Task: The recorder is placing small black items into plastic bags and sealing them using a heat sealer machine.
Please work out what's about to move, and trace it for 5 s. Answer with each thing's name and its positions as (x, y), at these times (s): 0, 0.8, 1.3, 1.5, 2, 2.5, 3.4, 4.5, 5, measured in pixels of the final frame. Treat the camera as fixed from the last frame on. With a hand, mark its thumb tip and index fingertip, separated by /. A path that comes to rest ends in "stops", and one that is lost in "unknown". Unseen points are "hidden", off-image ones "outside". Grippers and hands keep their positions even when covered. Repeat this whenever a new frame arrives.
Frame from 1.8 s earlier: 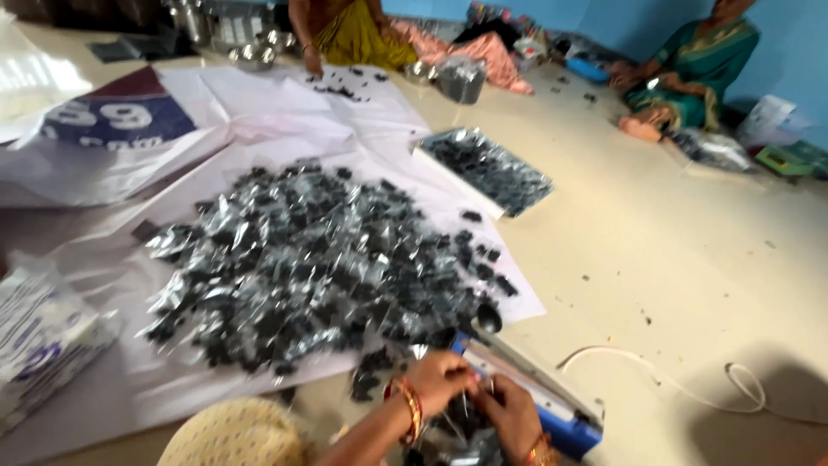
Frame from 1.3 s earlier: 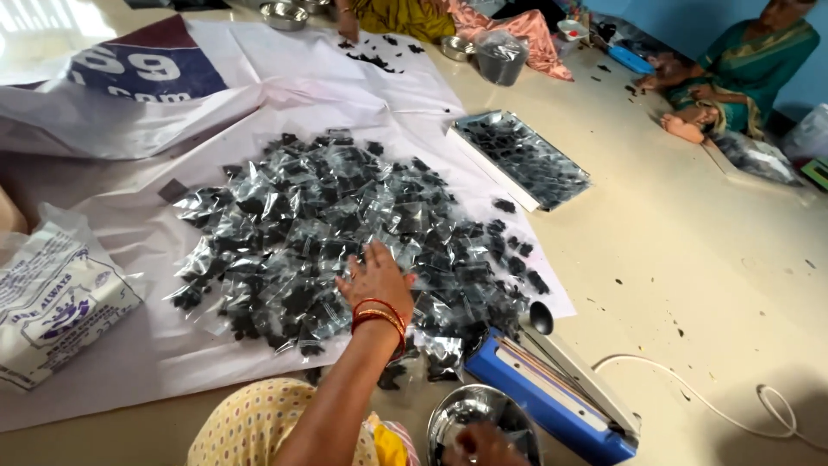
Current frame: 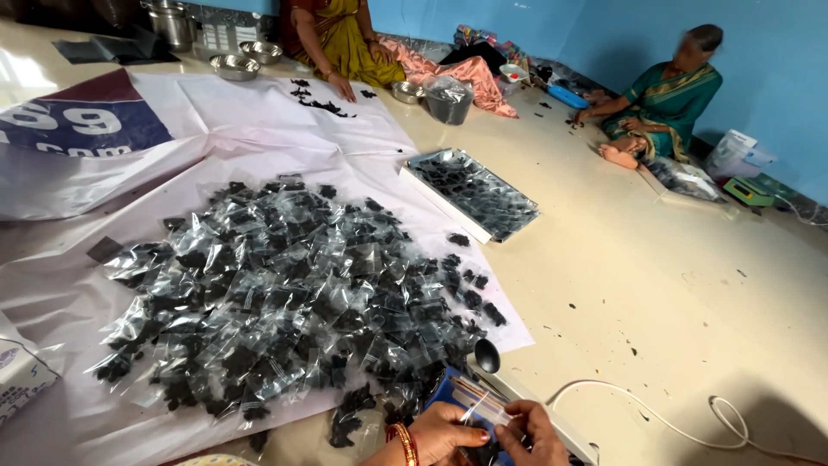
blue heat sealer with lever arm: (517, 417) (517, 417) (517, 417) (517, 417) (517, 417) (488, 405) (477, 415) (519, 424) (519, 424)
clear plastic bag of black pieces: (481, 425) (480, 445) (483, 440) (479, 433) (475, 430) (468, 419) (466, 418) (438, 404) (396, 397)
left hand: (484, 436)/(486, 432) (487, 443)/(484, 442) (485, 432)/(485, 433) (480, 429)/(477, 431) (475, 427)/(474, 431) (473, 423)/(471, 424) (472, 407)/(473, 414) (425, 410)/(410, 391) (387, 376)/(364, 379)
right hand: (499, 429)/(511, 411) (496, 446)/(493, 433) (506, 430)/(500, 416) (500, 434)/(507, 426) (495, 431)/(495, 434) (465, 341)/(468, 345) (441, 345)/(454, 357) (511, 451)/(504, 457) outside

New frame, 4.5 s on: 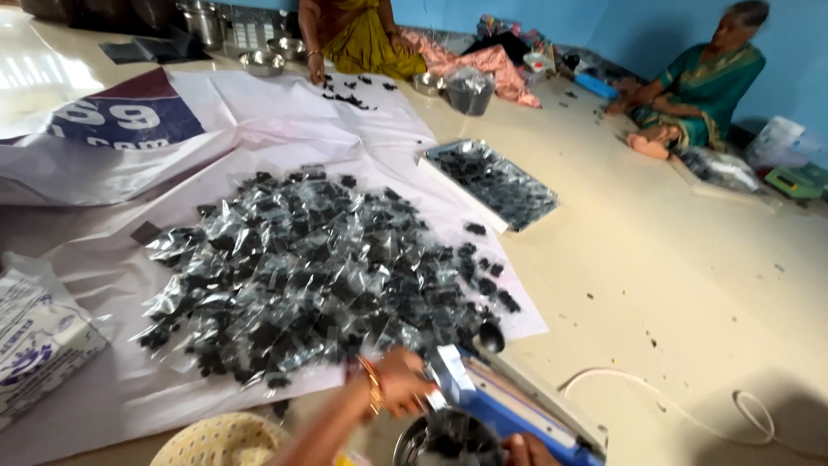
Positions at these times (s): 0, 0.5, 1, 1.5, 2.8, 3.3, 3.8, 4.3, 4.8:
blue heat sealer with lever arm: (528, 406) (528, 406) (528, 406) (528, 406) (493, 393) (486, 398) (489, 398) (500, 405) (520, 399)
clear plastic bag of black pieces: (446, 382) (407, 375) hidden hidden hidden hidden hidden hidden hidden
clear plastic bag of black pieces: hidden hidden (474, 442) (482, 436) (486, 410) (484, 404) (484, 404) (484, 411) (491, 430)
left hand: (433, 386)/(421, 369) (399, 354)/(377, 357) (476, 443)/(474, 440) (479, 424)/(481, 419) (491, 397)/(489, 400) (492, 390)/(490, 392) (489, 383)/(488, 395) (483, 394)/(486, 402) (491, 428)/(491, 427)
right hand: (520, 433)/(512, 439) outside/(474, 462) (498, 426)/(505, 428) (502, 426)/(514, 413) (464, 308)/(474, 328) (452, 315)/(462, 330) (449, 315)/(462, 332) (484, 311)/(482, 319) (503, 413)/(502, 417)

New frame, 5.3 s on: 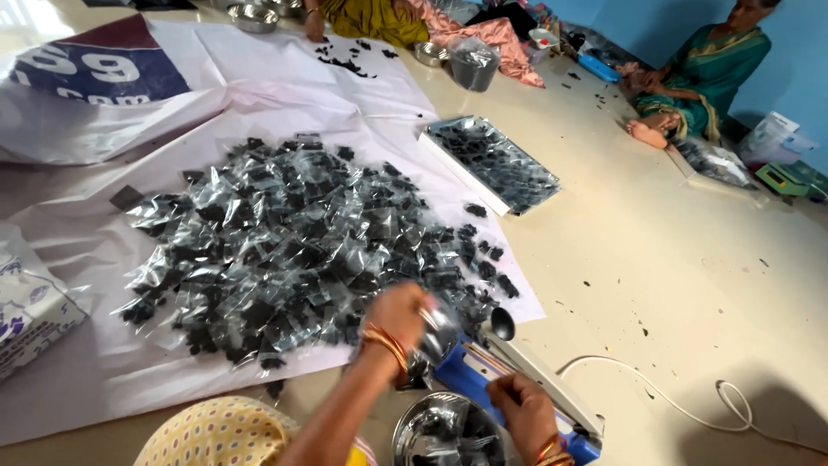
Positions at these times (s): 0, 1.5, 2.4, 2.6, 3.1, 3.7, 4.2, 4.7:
blue heat sealer with lever arm: (523, 381) (523, 381) (500, 377) (492, 378) (492, 375) (518, 381) (531, 400) (531, 400)
clear plastic bag of black pieces: hidden (480, 393) (480, 387) (480, 385) (478, 381) (481, 384) (483, 408) (414, 330)
left hand: (414, 305)/(427, 304) (477, 385)/(474, 381) (481, 377)/(478, 382) (482, 374)/(479, 379) (483, 369)/(478, 378) (480, 375)/(478, 382) (488, 391)/(484, 390) (396, 294)/(399, 294)
right hand: (491, 388)/(492, 390) (490, 398)/(490, 406) (475, 306)/(478, 300) (464, 301)/(470, 305) (458, 304)/(466, 312) (506, 308)/(505, 304) (492, 391)/(492, 392) (467, 430)/(469, 428)

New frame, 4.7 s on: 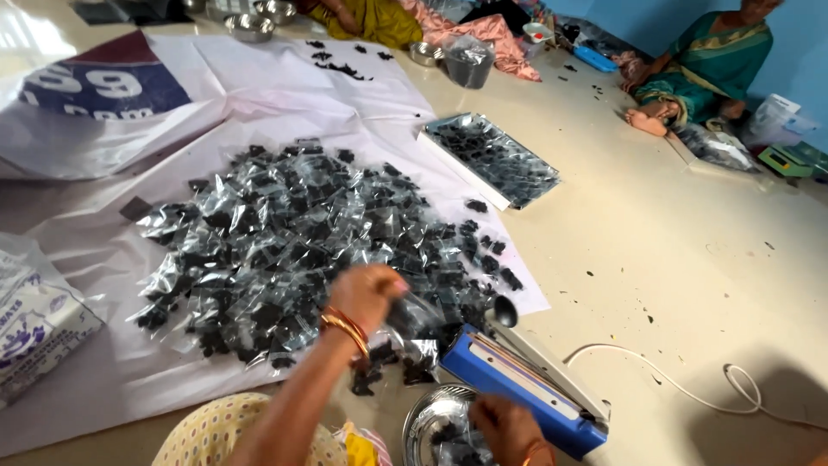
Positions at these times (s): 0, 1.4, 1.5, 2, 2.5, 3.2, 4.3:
clear plastic bag of black pieces: hidden (477, 405) (481, 401) (481, 406) (478, 416) (478, 428) (491, 422)
left hand: (398, 285)/(400, 285) (474, 366)/(471, 370) (476, 364)/(471, 371) (473, 367)/(468, 372) (473, 377)/(470, 382) (507, 410)/(505, 391) (489, 410)/(487, 411)
right hand: (474, 414)/(476, 412) (496, 436)/(495, 435) outside/(472, 455) outside/(416, 450) (487, 447)/(487, 449) (496, 407)/(492, 407) (511, 416)/(502, 403)

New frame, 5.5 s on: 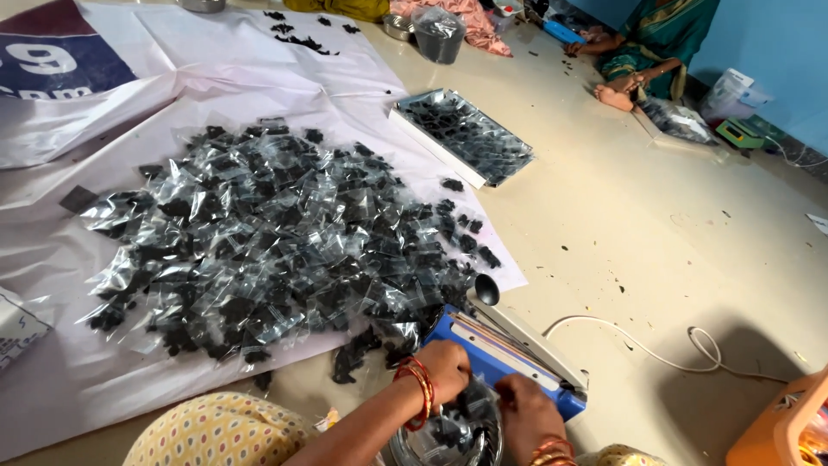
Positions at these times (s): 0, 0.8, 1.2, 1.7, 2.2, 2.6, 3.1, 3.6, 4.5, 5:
clear plastic bag of black pieces: (471, 404) (462, 403) (460, 412) (461, 391) (457, 390) (459, 388) (455, 389) (459, 388) (455, 390) (451, 384)
clear plastic bag of black pieces: hidden hidden hidden hidden hidden hidden (447, 445) (438, 438) (438, 438) (478, 397)
left hand: (463, 374)/(470, 377) (462, 368)/(468, 371) (476, 374)/(479, 376) (456, 358)/(458, 359) (451, 355)/(451, 355) (452, 360)/(453, 359) (451, 358)/(445, 365) (446, 357)/(439, 368) (447, 363)/(439, 373) (464, 334)/(444, 353)
right hand: (500, 398)/(496, 389) (479, 387)/(484, 378) (478, 400)/(473, 390) (501, 389)/(499, 368) (490, 421)/(483, 411) (489, 424)/(481, 406) (472, 444)/(469, 429) (516, 395)/(503, 402) (470, 424)/(474, 399) (495, 380)/(482, 370)

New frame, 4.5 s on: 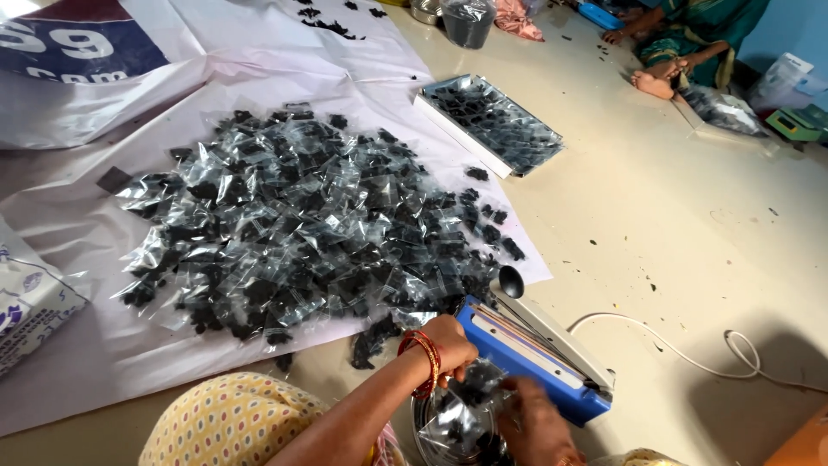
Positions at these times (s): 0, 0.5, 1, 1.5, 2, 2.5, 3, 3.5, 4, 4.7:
clear plastic bag of black pieces: (476, 383) (472, 377) (474, 386) (467, 361) (451, 339) stops
clear plastic bag of black pieces: (458, 427) (499, 391) (498, 397) (495, 397) (493, 399) (488, 399) (486, 395) (489, 394) (490, 393) (450, 414)
left hand: (469, 356)/(461, 365) (487, 327)/(466, 346) (497, 356)/(479, 367) (473, 327)/(464, 336) (440, 306)/(438, 314) stops
right hand: (490, 418)/(495, 393) (517, 375)/(504, 364) (526, 360)/(490, 371) (519, 366)/(491, 380) (504, 398)/(487, 369) (527, 380)/(481, 364) (529, 372)/(481, 362) (533, 368)/(482, 359) (535, 367)/(482, 359) (451, 457)/(454, 435)

